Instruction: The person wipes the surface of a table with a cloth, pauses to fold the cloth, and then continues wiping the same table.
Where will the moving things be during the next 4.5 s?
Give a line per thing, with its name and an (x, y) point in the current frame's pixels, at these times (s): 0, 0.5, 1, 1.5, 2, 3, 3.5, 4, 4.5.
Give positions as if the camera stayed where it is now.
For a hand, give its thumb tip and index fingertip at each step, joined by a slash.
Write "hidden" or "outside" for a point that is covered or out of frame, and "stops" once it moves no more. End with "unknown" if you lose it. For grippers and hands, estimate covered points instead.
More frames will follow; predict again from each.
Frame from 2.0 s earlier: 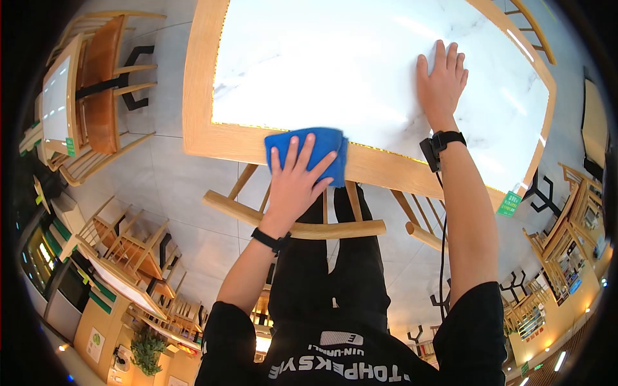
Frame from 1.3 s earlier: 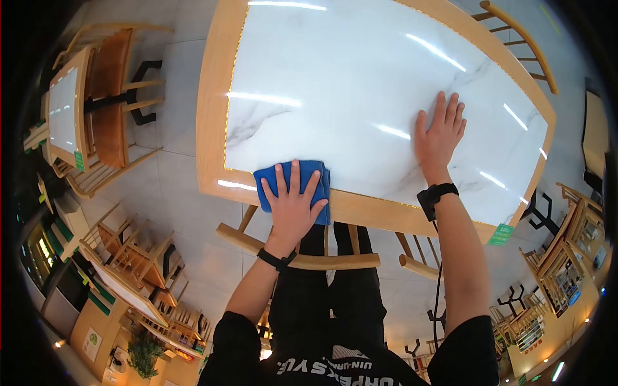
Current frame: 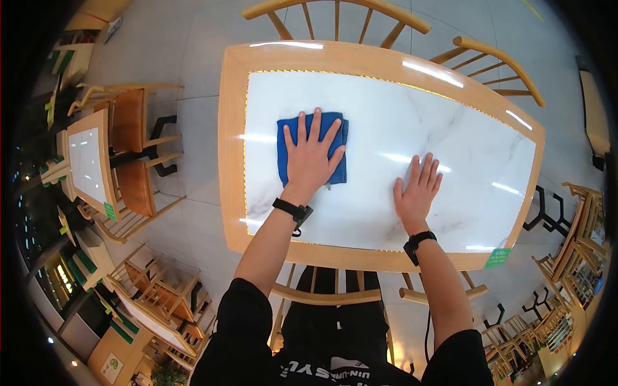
blue cleaning cloth: (312, 150) (316, 71) (288, 62) (277, 70) (274, 126) (272, 217) (276, 243) (268, 252) (254, 248)
left hand: (340, 147)/(337, 120) (347, 65)/(343, 42) (317, 55)/(309, 32) (308, 71)/(299, 43) (304, 130)/(300, 101) (296, 223)/(293, 204) (297, 251)/(295, 236) (286, 268)/(284, 254) (272, 264)/(265, 245)
right hand: (399, 180)/(417, 157) (400, 182)/(418, 157) (402, 182)/(418, 157) (401, 180)/(418, 156) (403, 178)/(418, 155) (404, 171)/(419, 151) (405, 169)/(420, 150) (408, 169)/(421, 150) (410, 170)/(421, 151)

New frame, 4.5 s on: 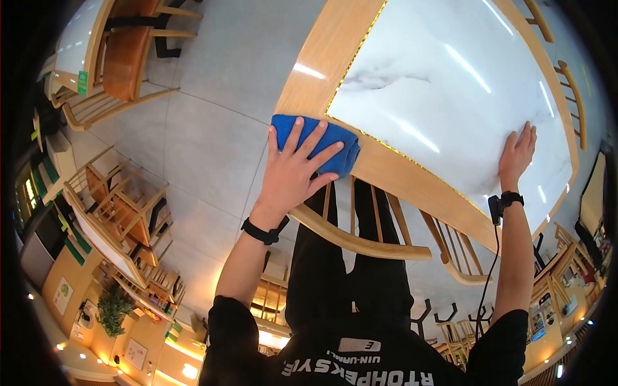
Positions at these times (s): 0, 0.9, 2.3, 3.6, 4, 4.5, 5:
blue cleaning cloth: (315, 145) (335, 99) (383, 26) outside outside outside (420, 77)
left hand: (336, 178)/(339, 144) (358, 116)/(367, 81) (407, 44)/(419, 17) outside outside outside (378, 101)/(378, 68)

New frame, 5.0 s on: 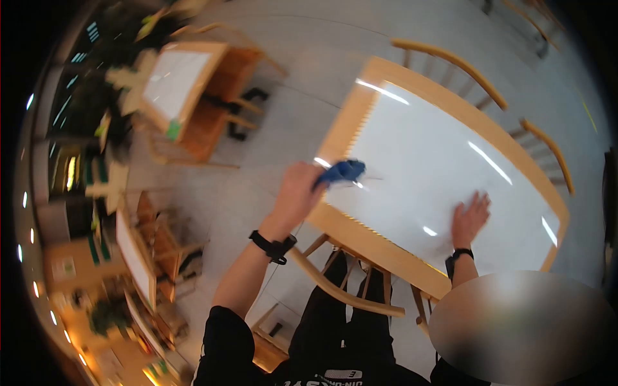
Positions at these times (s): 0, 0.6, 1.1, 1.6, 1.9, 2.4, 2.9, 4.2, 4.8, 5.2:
blue cleaning cloth: (340, 173) (244, 370) outside outside outside (219, 379) (222, 371) (225, 367) (222, 371) (220, 374)
left hand: (324, 183)/(322, 171) (244, 371)/(238, 363) outside outside outside (226, 384)/(227, 382) (243, 384)/(241, 385) stops
right hand: (463, 205)/(479, 191) (396, 200)/(395, 195) (232, 380)/(225, 373) outside outside (211, 375)/(212, 372) (223, 371)/(220, 371) (233, 369)/(227, 369) (229, 375)/(223, 374) (225, 377)/(220, 376)

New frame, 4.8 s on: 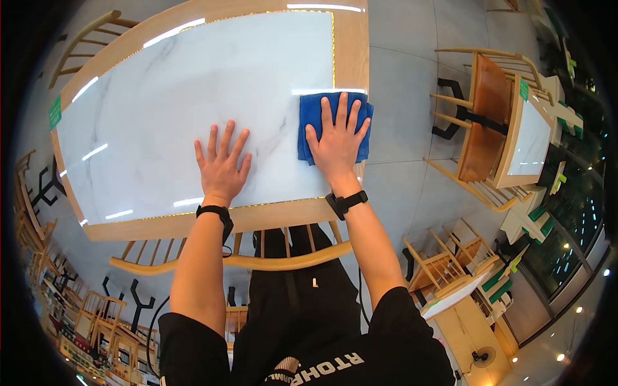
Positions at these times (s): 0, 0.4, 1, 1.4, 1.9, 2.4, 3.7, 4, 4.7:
blue cleaning cloth: (334, 127) (335, 75) (338, 22) (333, 9) (286, 9) (290, 33) (300, 150) (303, 172) (306, 203)
right hand: (308, 127)/(324, 98) (309, 72)/(327, 45) (313, 17)/outside (305, 2)/outside (250, 4)/outside (254, 35)/(269, 6) (276, 153)/(281, 129) (281, 174)/(287, 152) (286, 205)/(292, 186)

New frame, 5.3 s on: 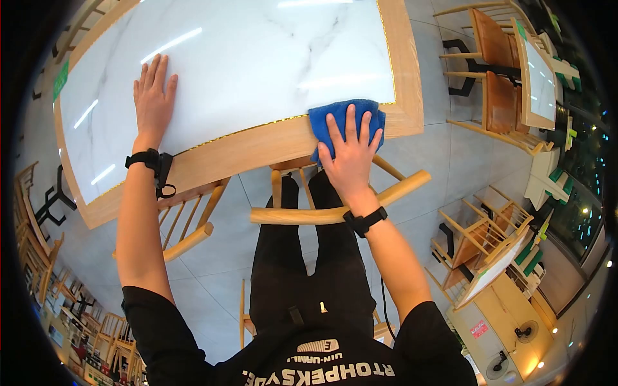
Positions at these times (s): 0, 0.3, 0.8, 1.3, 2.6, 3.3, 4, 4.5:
blue cleaning cloth: (347, 128) (334, 131) (324, 104) (314, 39) outside outside outside outside
left hand: (172, 75)/(165, 56) (174, 76)/(167, 55) (173, 79)/(168, 54) (175, 83)/(169, 56) (177, 88)/(170, 59) stops
right hand: (321, 144)/(327, 116) (306, 149)/(313, 120) (292, 112)/(299, 81) (281, 45)/(290, 17) outside outside outside outside

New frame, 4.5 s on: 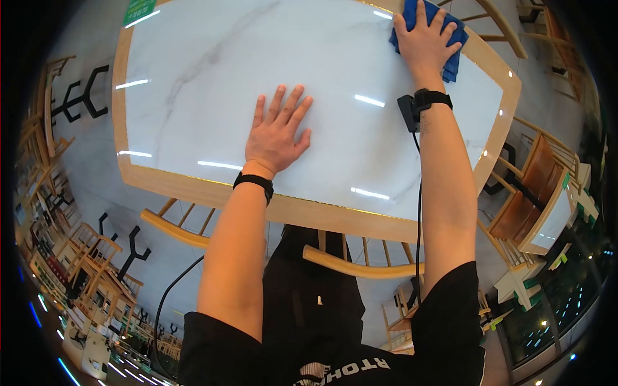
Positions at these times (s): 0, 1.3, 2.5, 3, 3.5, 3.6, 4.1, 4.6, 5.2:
blue cleaning cloth: (429, 39) (406, 109) (368, 207) (358, 219) (335, 222) (332, 222) (329, 210) (328, 190) (333, 168)
left hand: (303, 129)/(310, 97) (303, 124)/(311, 96) (299, 122)/(295, 105) (293, 189)/(292, 191) (295, 245)/(294, 245) (293, 244)/(292, 245) (294, 237)/(293, 236) (317, 218)/(321, 210) (358, 188)/(358, 156)
right hand: (397, 18)/(425, 4) (375, 93)/(393, 70) (337, 205)/(354, 184) (325, 224)/(344, 204) (303, 238)/(315, 218) (301, 237)/(312, 218) (301, 211)/(306, 193) (343, 186)/(366, 163) (415, 111)/(443, 98)

